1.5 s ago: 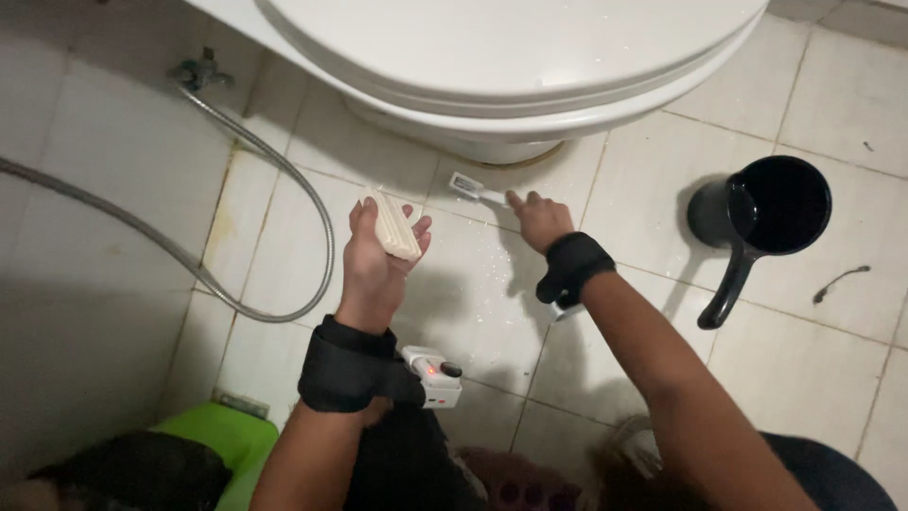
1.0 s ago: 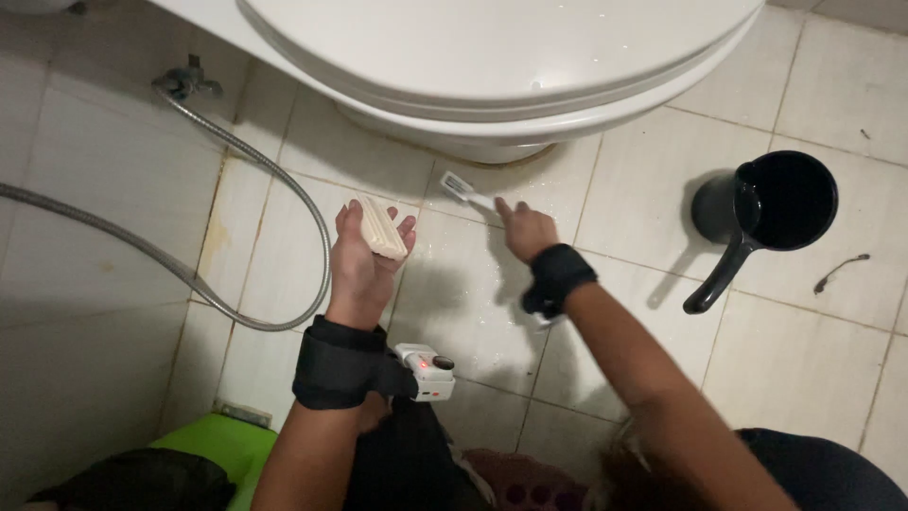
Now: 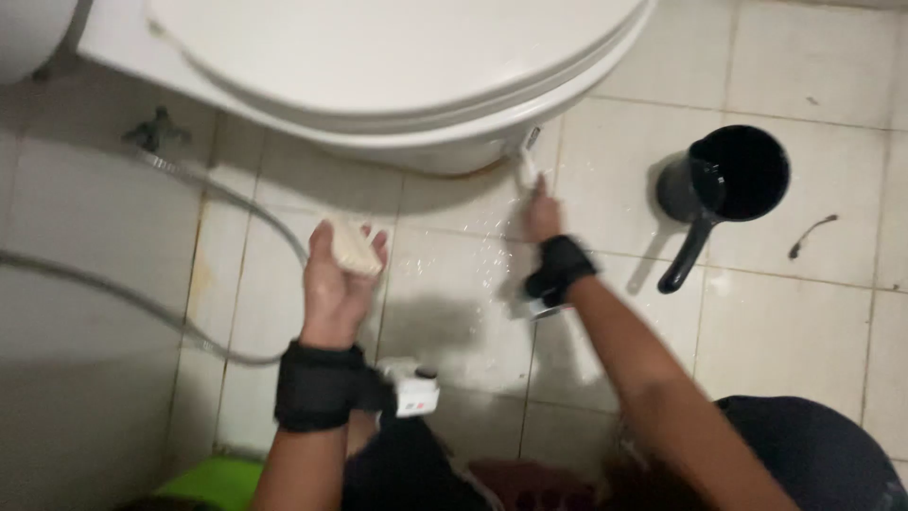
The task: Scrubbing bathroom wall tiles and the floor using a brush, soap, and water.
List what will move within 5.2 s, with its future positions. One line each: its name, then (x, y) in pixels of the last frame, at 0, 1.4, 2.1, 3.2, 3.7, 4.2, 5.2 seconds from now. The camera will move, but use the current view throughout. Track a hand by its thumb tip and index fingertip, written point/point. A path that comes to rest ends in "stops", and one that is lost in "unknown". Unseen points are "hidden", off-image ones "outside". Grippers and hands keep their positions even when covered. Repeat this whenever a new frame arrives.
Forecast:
cream ridged soap bar: (353, 246) (359, 251) (350, 257) (309, 264) (313, 263) (319, 259) (322, 247)
long-handled white brush: (531, 168) (504, 184) (541, 162) (528, 116) (516, 113) (489, 148) (529, 169)
left hand: (321, 230)/(337, 224) (331, 232)/(355, 226) (322, 238)/(351, 231) (280, 247)/(315, 238) (280, 246)/(314, 238) (288, 239)/(319, 232) (290, 227)/(322, 217)
right hand: (540, 201)/(554, 177) (507, 202)/(520, 183) (556, 168)/(558, 151) (552, 125)/(547, 105) (539, 126)/(536, 105) (501, 167)/(514, 134) (518, 196)/(535, 168)

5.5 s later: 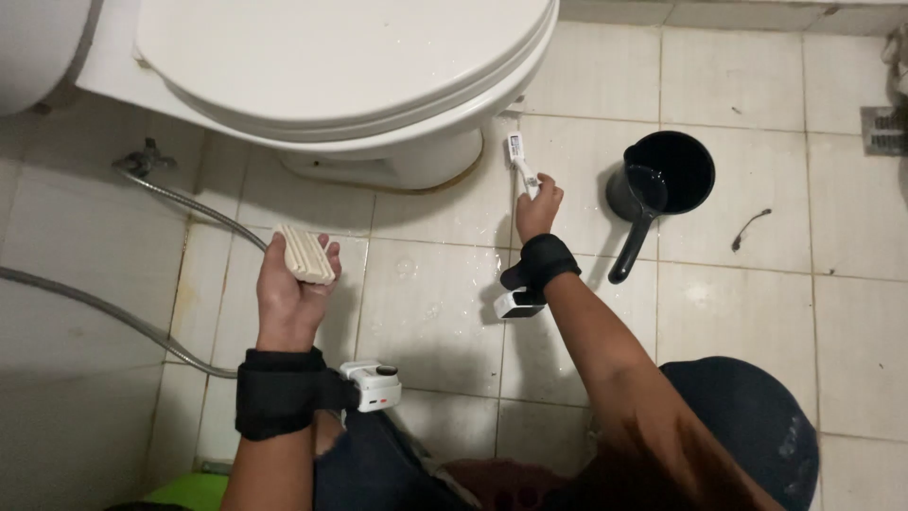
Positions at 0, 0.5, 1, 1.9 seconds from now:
cream ridged soap bar: (306, 254) (301, 261) (309, 259) (370, 239)
long-handled white brush: (526, 173) (522, 145) (513, 166) (513, 166)
black plastic water dipper: (661, 177) (661, 177) (661, 177) (703, 160)
left hand: (276, 238)/(305, 231) (272, 243)/(298, 235) (280, 239)/(305, 234) (353, 221)/(359, 220)
right hand: (525, 195)/(539, 173) (519, 164)/(531, 143) (572, 132)/(594, 102) (686, 228)/(683, 241)

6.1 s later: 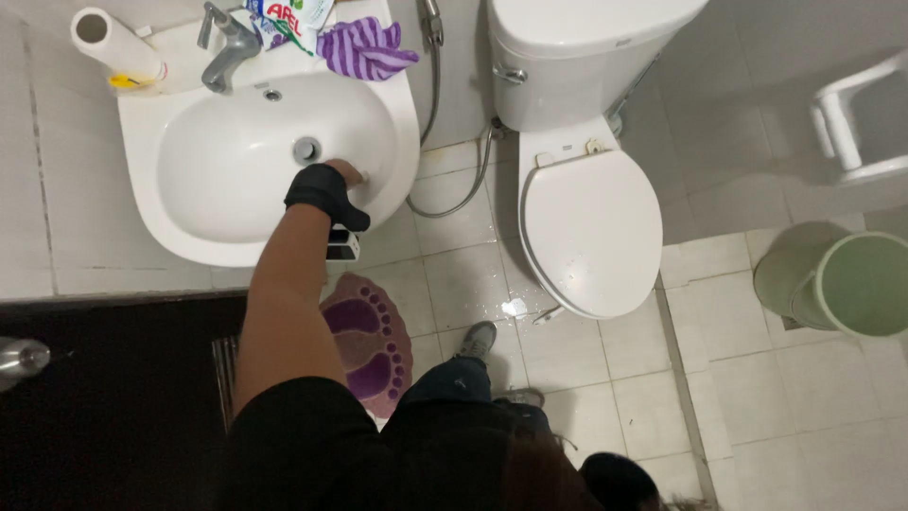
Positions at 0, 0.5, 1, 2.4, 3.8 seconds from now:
black plastic water dipper: hidden hidden outside outside (839, 289)
left hand: (363, 187)/(357, 175) (386, 193)/(373, 187) (497, 367)/(481, 359) (644, 419)/(628, 414) (552, 318)/(543, 313)

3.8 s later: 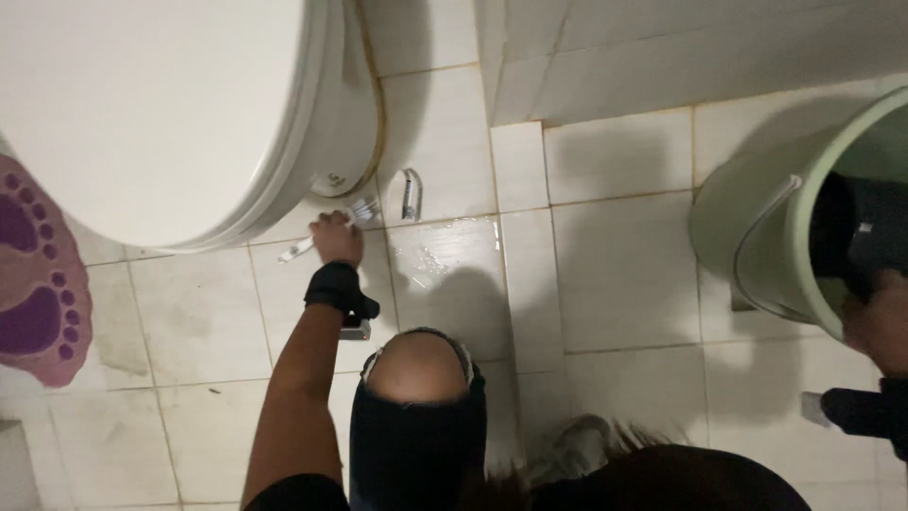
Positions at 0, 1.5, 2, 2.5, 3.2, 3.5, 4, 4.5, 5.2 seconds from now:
black plastic water dipper: (856, 234) outside outside outside (883, 237) stops
small white scrub brush: (410, 194) (677, 331) (726, 309) (667, 305) (643, 285) (687, 308) (718, 453) (676, 332) (724, 357)
left hand: (354, 230)/(343, 221) (704, 317)/(712, 317) (716, 334)/(734, 322) (655, 310)/(669, 307) (647, 299)/(645, 294) (670, 323)/(672, 322) (614, 172)/(587, 140) (649, 192)/(616, 160) (651, 206)/(637, 172)
right hand: (848, 304)/(867, 302) outside outside outside (850, 338)/(878, 329) (682, 314)/(676, 321) (719, 438)/(727, 457) (671, 332)/(691, 340) (717, 348)/(738, 366)

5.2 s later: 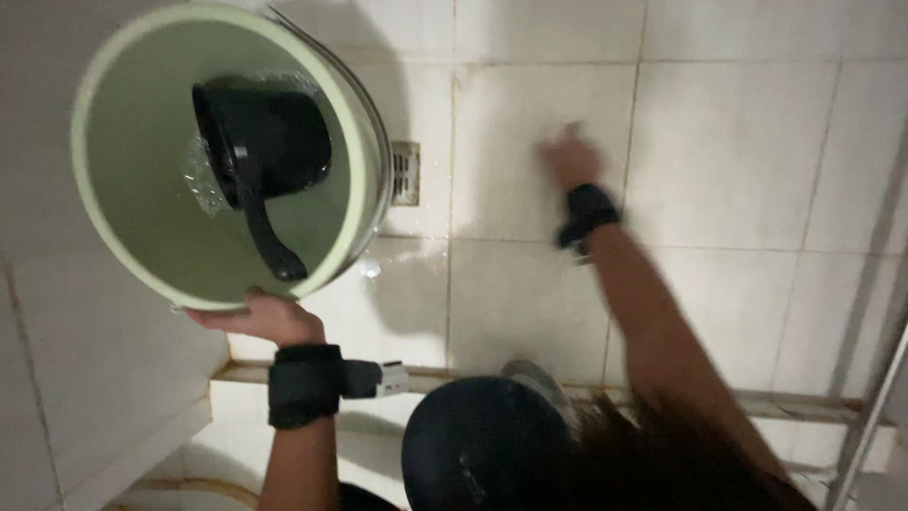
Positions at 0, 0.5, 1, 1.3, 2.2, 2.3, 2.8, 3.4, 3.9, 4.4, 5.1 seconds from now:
black plastic water dipper: (263, 142) (263, 142) (263, 142) (263, 142) (263, 142) (263, 142) (263, 142) (263, 142) (263, 142) (203, 137) (204, 169)
small white scrub brush: (559, 142) (461, 235) (423, 226) (434, 100) (480, 241) (474, 267) (443, 180) (462, 223) (557, 204) (571, 195) (569, 182)
left hand: (240, 280)/(188, 294) (236, 286)/(168, 298) (221, 289)/(164, 308) (228, 284)/(171, 304) (249, 279)/(189, 286) (247, 280)/(187, 289) (229, 284)/(160, 289) (240, 303)/(176, 316) (200, 266)/(150, 260) (211, 162)/(238, 173) (250, 179)/(254, 197)
right hand: (543, 149)/(578, 128) (457, 235)/(463, 207) (421, 240)/(424, 214) (427, 130)/(442, 99) (472, 252)/(485, 230) (472, 275)/(483, 252) (440, 192)/(460, 179) (453, 234)/(477, 212) (540, 208)/(571, 203) (552, 201)/(584, 199) (551, 190)/(585, 186)

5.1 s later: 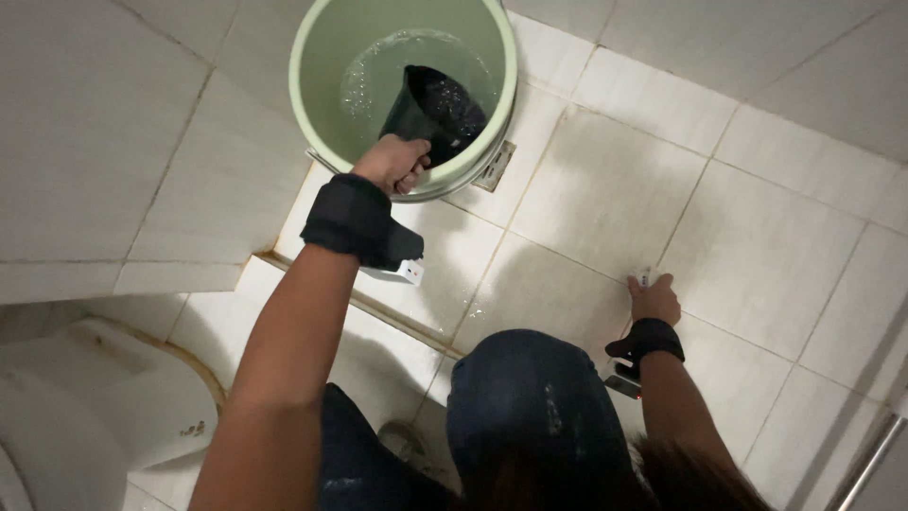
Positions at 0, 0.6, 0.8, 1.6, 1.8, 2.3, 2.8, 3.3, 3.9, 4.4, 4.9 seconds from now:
black plastic water dipper: (434, 116) (744, 414) outside outside outside outside (889, 353) (774, 316) (710, 310) (664, 307) (674, 311)
small white scrub brush: (647, 278) (632, 290) (627, 305) (698, 387) (603, 378) (767, 377) (831, 296) (703, 247) (689, 280) (640, 280) (626, 282)
left hand: (427, 147)/(422, 163) (379, 301)/(370, 329) (468, 363)/(455, 378) (686, 394)/(662, 403) (667, 381)/(645, 392) (595, 367)/(581, 384) (559, 385)/(555, 407) (535, 384)/(534, 404) (547, 403)/(550, 421) (527, 405)/(531, 424) (544, 407)/(549, 426)
right hand: (629, 279)/(658, 288) (619, 294)/(640, 286) (622, 310)/(636, 300) (681, 382)/(705, 387) (595, 385)/(613, 365) (742, 363)/(781, 375) (801, 292)/(850, 297) (690, 256)/(696, 243) (677, 280)/(697, 259) (652, 279)/(662, 253) (630, 295)/(628, 274)

